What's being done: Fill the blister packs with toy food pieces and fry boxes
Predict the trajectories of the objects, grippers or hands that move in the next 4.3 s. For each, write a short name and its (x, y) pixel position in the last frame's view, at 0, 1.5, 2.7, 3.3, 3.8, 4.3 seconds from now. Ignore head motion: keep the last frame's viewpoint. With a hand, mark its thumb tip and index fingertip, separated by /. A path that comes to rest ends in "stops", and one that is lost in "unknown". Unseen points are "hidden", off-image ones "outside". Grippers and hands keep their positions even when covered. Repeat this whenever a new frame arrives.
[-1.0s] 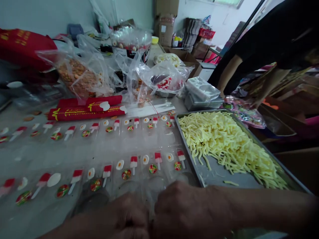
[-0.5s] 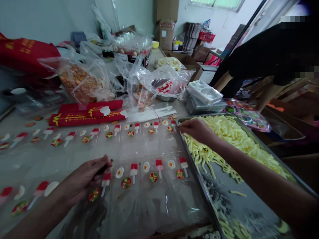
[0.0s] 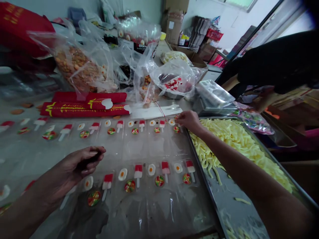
handful of small dark brown toy food pieces: hidden (105, 151) (60, 148) (12, 157) (27, 154) (3, 162)
right hand: (176, 121)/(178, 122) (110, 139)/(111, 136) (78, 128)/(82, 128) (48, 135)/(55, 133) (40, 143)/(50, 138) (57, 132)/(63, 129)

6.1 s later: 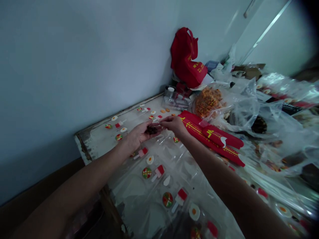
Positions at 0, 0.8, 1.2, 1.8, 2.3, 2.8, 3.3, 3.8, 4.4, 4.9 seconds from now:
handful of small dark brown toy food pieces: (152, 129) (140, 121) (137, 125) (117, 120) (109, 128) (97, 142) (89, 138) (93, 137) (91, 145) (98, 148)
left hand: (153, 122)/(158, 124) (136, 111)/(144, 115) (139, 119)/(144, 118) (119, 115)/(123, 113) (102, 118)/(113, 118) (98, 136)/(102, 131) (86, 130)/(90, 128) (92, 128)/(94, 124) (88, 136)/(98, 132) unknown
right hand: (160, 124)/(160, 123) (147, 115)/(146, 115) (146, 124)/(144, 124) (145, 105)/(144, 104) (133, 110)/(130, 108) (112, 131)/(113, 130) (115, 123)/(118, 123) (101, 130)/(100, 131) (125, 133)/(130, 134) (119, 150)/(113, 150)

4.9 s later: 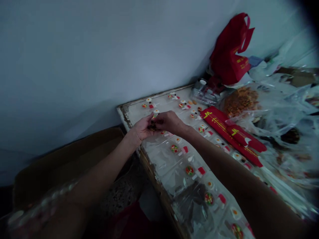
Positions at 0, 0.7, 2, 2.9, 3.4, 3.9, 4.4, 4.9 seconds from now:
handful of small dark brown toy food pieces: (140, 119) (148, 124) (170, 140) (179, 140) (180, 172) (179, 169) (188, 176) (199, 179)
right hand: (158, 124)/(153, 123) (174, 129)/(169, 125) (190, 145)/(185, 141) (202, 167)/(198, 164) (198, 157)/(195, 159) (198, 159)/(195, 157) (202, 190)/(196, 183) (231, 200)/(225, 196)

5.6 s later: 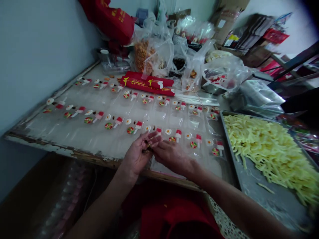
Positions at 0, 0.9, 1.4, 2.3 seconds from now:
handful of small dark brown toy food pieces: (148, 146) (176, 137) (181, 130) (200, 131)
left hand: (149, 133)/(156, 131) (173, 119)/(187, 123) (178, 113)/(187, 115) (204, 121)/(210, 124)
right hand: (157, 153)/(153, 153) (180, 131)/(178, 130) (199, 137)/(195, 138) (224, 138)/(221, 137)

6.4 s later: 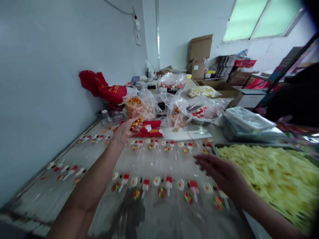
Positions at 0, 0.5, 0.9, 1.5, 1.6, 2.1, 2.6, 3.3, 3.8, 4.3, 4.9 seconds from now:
handful of small orange and yellow toy food pieces: (137, 123) (181, 198) (184, 207) (188, 221) (187, 220) (187, 208) (179, 206) (147, 222) (151, 223) (149, 221) (127, 218)
left hand: (139, 118)/(139, 120) (192, 185)/(189, 192) unknown
right hand: (199, 164)/(193, 160) (186, 179)/(190, 187) (224, 210)/(220, 201) (216, 206)/(216, 211) (215, 206)/(214, 209) (206, 202)/(211, 205) (194, 199)/(191, 189) (186, 208)/(179, 207) (182, 197)/(184, 198) (151, 204)/(152, 197) (154, 199)/(152, 200)

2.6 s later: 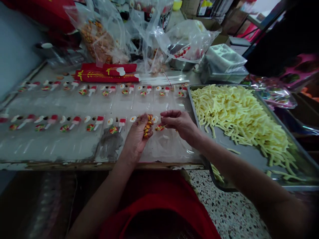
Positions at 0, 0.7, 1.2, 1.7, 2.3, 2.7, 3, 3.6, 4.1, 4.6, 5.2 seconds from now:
handful of small orange and yellow toy food pieces: (148, 126) (121, 141) (125, 141) (122, 139) (100, 140) (103, 149) (88, 153) (68, 149) (74, 149) (43, 148) (37, 150)
left hand: (154, 114)/(154, 119) (122, 129)/(124, 131) (126, 127)/(127, 130) (123, 122)/(122, 127) (95, 123)/(100, 133) (102, 134)/(109, 141) (81, 133)/(94, 142) (69, 139)/(70, 135) (66, 133)/(77, 138) (34, 137)/(39, 138) (23, 141)/(25, 142)
right hand: (161, 119)/(160, 115) (156, 131)/(151, 132) (154, 126)/(156, 126) (120, 125)/(123, 123) (130, 130)/(127, 131) (111, 142)/(111, 143) (108, 133)/(108, 130) (95, 131)/(97, 129) (76, 140)/(78, 138) (80, 134)/(84, 137) (34, 154)/(36, 151)

